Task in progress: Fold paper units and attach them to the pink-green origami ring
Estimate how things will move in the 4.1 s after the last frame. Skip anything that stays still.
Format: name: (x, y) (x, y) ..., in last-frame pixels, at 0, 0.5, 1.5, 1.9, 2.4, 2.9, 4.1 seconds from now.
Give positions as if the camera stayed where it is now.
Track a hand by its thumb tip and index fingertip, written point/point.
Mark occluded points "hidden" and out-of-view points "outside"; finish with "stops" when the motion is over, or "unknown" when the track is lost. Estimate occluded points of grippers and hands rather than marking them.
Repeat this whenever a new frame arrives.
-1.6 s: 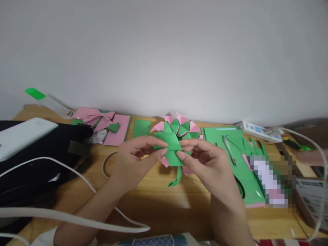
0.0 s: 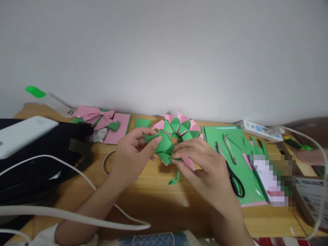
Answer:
small green paper square: (163, 147) (166, 148) (193, 173) (192, 171) (186, 166) (172, 151) (169, 146)
left hand: (162, 139)/(157, 137) (166, 145)/(162, 136) (197, 175)/(191, 176) (192, 170)/(190, 174) (176, 156)/(187, 160) (171, 144)/(174, 147) (178, 149)/(174, 154)
right hand: (177, 156)/(173, 161) (177, 152)/(177, 153) (200, 178)/(198, 179) (203, 175)/(197, 169) (198, 156)/(192, 158) (175, 150)/(177, 143) (176, 140)/(177, 144)

